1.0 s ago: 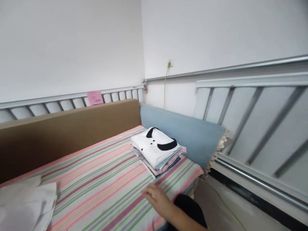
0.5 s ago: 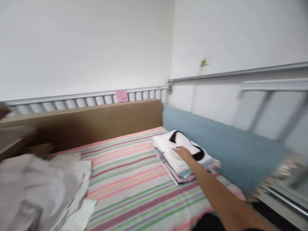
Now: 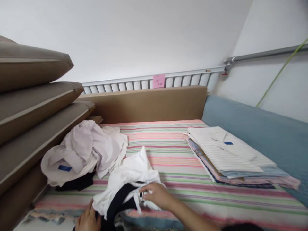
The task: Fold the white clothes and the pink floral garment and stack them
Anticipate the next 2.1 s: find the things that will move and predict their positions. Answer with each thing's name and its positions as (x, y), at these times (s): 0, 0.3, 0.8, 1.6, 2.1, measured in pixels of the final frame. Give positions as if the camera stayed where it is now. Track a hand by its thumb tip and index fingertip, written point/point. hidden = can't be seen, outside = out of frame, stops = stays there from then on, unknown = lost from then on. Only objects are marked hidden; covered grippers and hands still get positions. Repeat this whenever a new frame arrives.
white blouse with black collar and buttons: (126, 186) (137, 183) (152, 198) (154, 190) (149, 159)
left hand: (96, 211)/(97, 202) (117, 193)/(114, 180) (160, 179)/(162, 165) (148, 160)/(137, 163) (133, 126)/(128, 130)
right hand: (145, 197)/(139, 192) (155, 178)/(150, 171) (168, 174)/(156, 167) (174, 162)/(169, 159) (179, 133)/(183, 136)

